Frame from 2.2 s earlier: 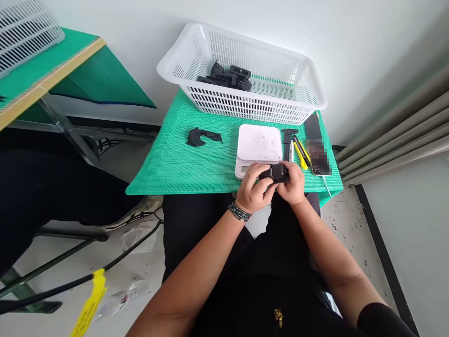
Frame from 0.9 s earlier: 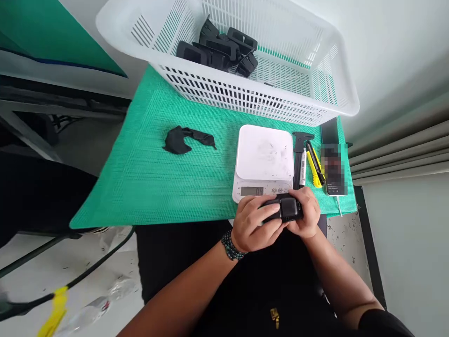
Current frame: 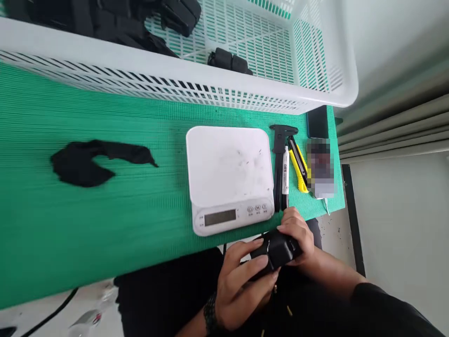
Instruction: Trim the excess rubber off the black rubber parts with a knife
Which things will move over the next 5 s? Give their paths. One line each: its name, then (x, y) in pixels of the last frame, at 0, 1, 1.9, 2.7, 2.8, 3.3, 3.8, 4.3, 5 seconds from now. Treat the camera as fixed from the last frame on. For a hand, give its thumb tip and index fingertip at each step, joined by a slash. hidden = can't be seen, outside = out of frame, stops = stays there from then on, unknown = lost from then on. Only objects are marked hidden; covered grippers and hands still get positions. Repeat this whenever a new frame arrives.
black rubber part: (276, 252) (275, 218) (274, 200) (283, 206) (281, 206) (277, 193) (277, 183) (271, 205) (279, 217)
left hand: (264, 264)/(272, 278) (277, 240)/(238, 220) (262, 212)/(247, 201) (284, 229)/(267, 206) (280, 225)/(268, 203) (268, 197)/(261, 177) (268, 184)/(264, 167) (257, 201)/(264, 186) (265, 222)/(274, 198)
right hand: (288, 251)/(280, 229) (282, 219)/(291, 195) (283, 212)/(293, 178) (298, 192)/(292, 160) (296, 190)/(286, 161) (293, 176)/(279, 152) (287, 163)/(273, 142) (281, 182)/(268, 161) (287, 197)/(274, 178)

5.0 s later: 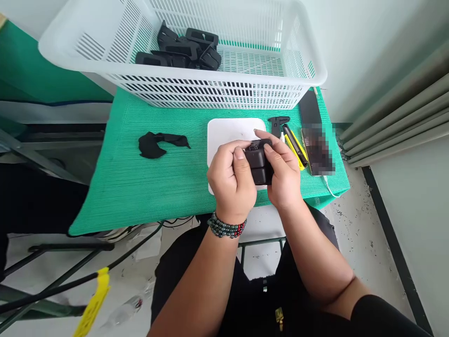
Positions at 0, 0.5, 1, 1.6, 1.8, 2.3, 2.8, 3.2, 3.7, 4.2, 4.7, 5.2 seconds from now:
black rubber part: (259, 162) (257, 165) (246, 147) (244, 125) (241, 124) (239, 129) (242, 128) stops
left hand: (239, 151)/(253, 146) (239, 155)/(252, 148) (226, 134)/(241, 135) (228, 111)/(240, 113) (223, 107)/(237, 114) (219, 106)/(234, 116) (223, 108)/(234, 118) (224, 109)/(234, 118) (227, 109)/(238, 114) (226, 107)/(236, 119) (228, 108)/(239, 113) (231, 109)/(240, 110)
right hand: (264, 145)/(254, 134) (261, 149)/(254, 139) (252, 130)/(243, 120) (250, 110)/(242, 102) (248, 109)/(239, 102) (244, 110)/(234, 104) (246, 108)/(238, 103) (247, 110)/(237, 104) stops

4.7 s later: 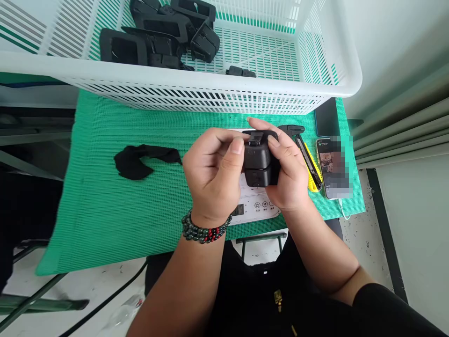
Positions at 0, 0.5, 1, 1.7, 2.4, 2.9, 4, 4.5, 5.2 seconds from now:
black rubber part: (260, 159) (261, 158) (261, 158) (262, 158) (264, 174) (275, 172) (287, 197) (281, 208) (284, 207)
left hand: (241, 139)/(253, 140) (245, 140)/(255, 137) (246, 140)/(255, 136) (245, 139)/(257, 137) (249, 153)/(258, 151) (268, 157)/(275, 151) (290, 202)/(296, 172) (285, 217)/(289, 178) (287, 216)/(289, 176)
right hand: (267, 135)/(250, 123) (269, 135)/(250, 123) (268, 135)/(248, 122) (268, 134)/(248, 122) (277, 146)/(255, 131) (288, 143)/(266, 125) (301, 172)/(285, 157) (293, 183)/(276, 169) (295, 184)/(278, 168)

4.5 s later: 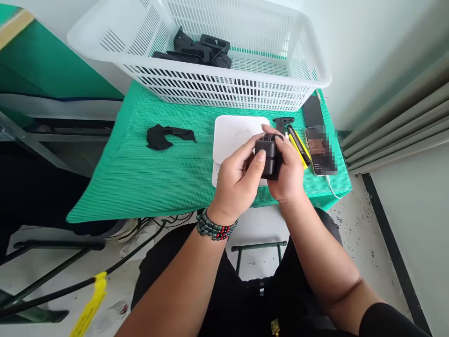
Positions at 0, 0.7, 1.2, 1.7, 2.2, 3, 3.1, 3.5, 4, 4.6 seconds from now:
left hand: (268, 152)/(273, 134) (270, 154)/(274, 134) (270, 152)/(273, 132) (271, 152)/(272, 131) (270, 154)/(271, 131) (271, 152)/(270, 132) (271, 153)/(270, 133) (269, 152)/(265, 139) (270, 152)/(269, 142) (250, 144)/(257, 142)
right hand: (276, 136)/(264, 129) (278, 138)/(266, 129) (279, 135)/(265, 127) (279, 135)/(266, 127) (278, 136)/(263, 130) (278, 136)/(264, 131) (278, 136)/(263, 130) (277, 134)/(267, 130) (279, 135)/(271, 134) (270, 135)/(268, 142)

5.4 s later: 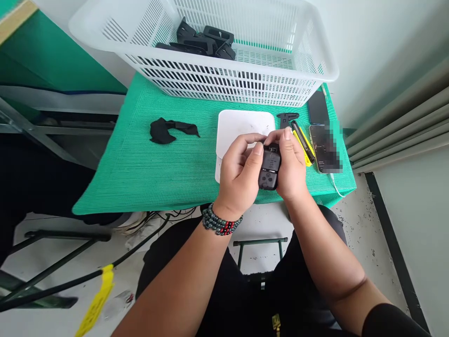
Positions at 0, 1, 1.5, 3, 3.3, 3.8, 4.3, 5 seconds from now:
left hand: (264, 144)/(268, 144) (271, 143)/(277, 141) (271, 143)/(277, 139) (264, 143)/(269, 139) (266, 147)/(271, 142) (266, 149)/(272, 143) (268, 149)/(273, 143) (274, 156)/(280, 144)
right hand: (286, 126)/(267, 148) (292, 131)/(269, 155) (289, 135)/(272, 154) (274, 136)/(273, 148) (276, 134)/(274, 149) (279, 137)/(276, 150) (269, 145)/(274, 148) (273, 146)/(271, 148)

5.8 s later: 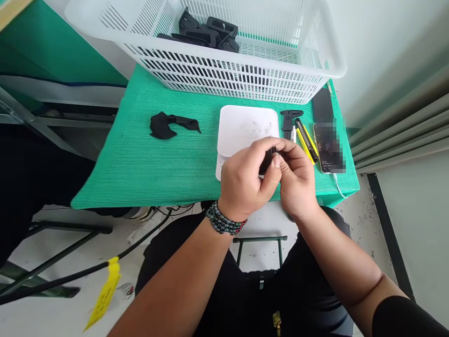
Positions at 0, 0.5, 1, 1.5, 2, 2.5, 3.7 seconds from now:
black rubber part: (269, 160) (271, 159) (263, 162) (264, 171) (262, 176) (256, 134) (265, 119)
left hand: (278, 159)/(284, 144) (268, 156)/(279, 144) (264, 166)/(275, 142) (260, 167)/(272, 153) (258, 167)/(269, 154) (250, 125)/(264, 117) (262, 109)/(272, 106)
right hand: (271, 154)/(272, 148) (263, 155)/(268, 151) (259, 163)/(267, 161) (257, 171)/(264, 168) (265, 169)/(262, 170) (262, 127)/(258, 138) (267, 114)/(263, 121)

